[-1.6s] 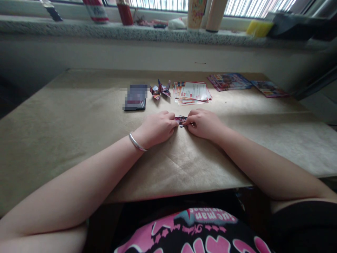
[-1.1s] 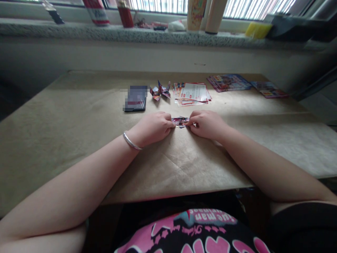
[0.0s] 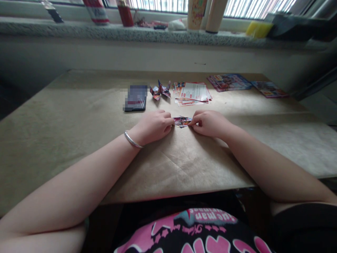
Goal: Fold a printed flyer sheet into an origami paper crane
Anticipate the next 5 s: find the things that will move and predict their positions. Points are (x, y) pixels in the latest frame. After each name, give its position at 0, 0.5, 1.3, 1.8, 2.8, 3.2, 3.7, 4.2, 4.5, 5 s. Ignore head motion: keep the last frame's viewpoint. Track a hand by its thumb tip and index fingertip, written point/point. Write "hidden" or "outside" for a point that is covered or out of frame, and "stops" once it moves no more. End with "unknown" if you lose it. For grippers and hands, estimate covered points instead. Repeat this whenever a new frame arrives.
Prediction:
left hand: (171, 126)/(173, 125) (175, 124)/(176, 118) (177, 124)/(182, 116) (175, 126)/(176, 125) (176, 125)/(175, 126) (178, 128)/(175, 128) (177, 129)/(176, 128) (177, 128)/(175, 128) (175, 126)/(174, 128) (178, 125)/(176, 128)
right hand: (193, 126)/(189, 127) (190, 122)/(186, 122) (185, 123)/(184, 123) (185, 128)/(180, 128) (181, 126)/(180, 126) (181, 129)/(181, 129) (180, 130)/(180, 128) (180, 128)/(182, 129) (181, 127)/(181, 128) (182, 127)/(180, 127)

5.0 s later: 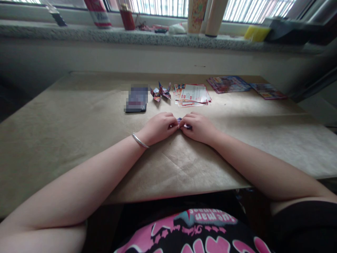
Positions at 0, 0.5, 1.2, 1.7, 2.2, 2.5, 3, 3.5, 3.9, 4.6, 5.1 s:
left hand: (178, 126)/(176, 129) (177, 126)/(175, 128) (176, 124)/(175, 124) (175, 126)/(177, 127) (177, 127)/(176, 127) (177, 126)/(177, 127) (177, 125)/(178, 126) (177, 126)/(179, 126) (176, 126)/(179, 127) (173, 129)/(176, 129) (168, 128)/(173, 130)

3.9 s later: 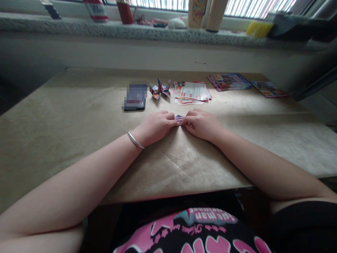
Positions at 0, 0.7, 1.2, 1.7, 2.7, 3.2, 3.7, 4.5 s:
left hand: (175, 125)/(179, 125) (172, 127)/(175, 127) (167, 127)/(173, 128) (170, 127)/(177, 126) (169, 128)/(177, 127) (168, 127)/(178, 128) (167, 127)/(172, 129) (173, 127)/(179, 124)

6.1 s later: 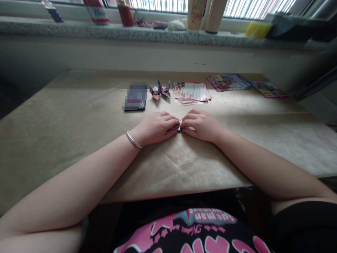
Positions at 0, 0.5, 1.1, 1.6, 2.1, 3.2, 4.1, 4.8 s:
left hand: (177, 131)/(179, 125) (175, 128)/(177, 126) (176, 127)/(177, 126) (176, 125)/(172, 127) (175, 124)/(171, 126) (175, 127)/(175, 128) stops
right hand: (182, 130)/(180, 129) (181, 128)/(179, 128) (181, 126)/(180, 127) (180, 124)/(182, 126) (180, 123)/(184, 126) (181, 125)/(180, 126) stops

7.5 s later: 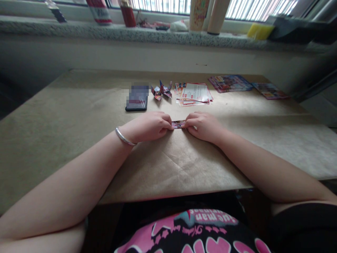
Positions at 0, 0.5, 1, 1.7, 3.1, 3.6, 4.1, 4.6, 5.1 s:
left hand: (167, 129)/(173, 131) (166, 128)/(171, 131) (173, 130)/(179, 129) (168, 131)/(169, 133) (175, 127)/(173, 127) (176, 123)/(172, 126) (176, 120)/(174, 123) (177, 122)/(176, 122) (178, 124)/(176, 122)
right hand: (188, 127)/(183, 129) (189, 127)/(184, 129) (191, 127)/(185, 129) (190, 129)/(188, 131) (183, 126)/(182, 127) (182, 122)/(182, 123) stops

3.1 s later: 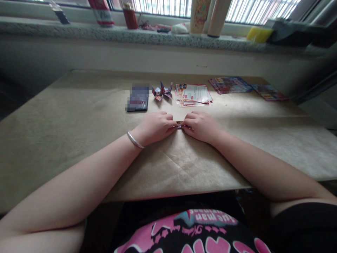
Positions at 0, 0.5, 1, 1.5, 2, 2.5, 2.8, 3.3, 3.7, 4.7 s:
left hand: (176, 128)/(173, 128) (177, 124)/(172, 126) (177, 121)/(175, 123) (177, 122)/(176, 122) (179, 124)/(177, 123) (178, 126)/(179, 125) (179, 127)/(176, 127) (179, 125)/(176, 128) (176, 123)/(174, 126) (170, 121)/(168, 122)
right hand: (183, 127)/(182, 128) (183, 122)/(183, 124) (183, 120)/(182, 123) (182, 121)/(181, 122) (182, 122)/(181, 123) (183, 125)/(183, 125) (183, 125)/(183, 125) (183, 125)/(185, 127) (185, 124)/(185, 125) (196, 122)/(195, 122)

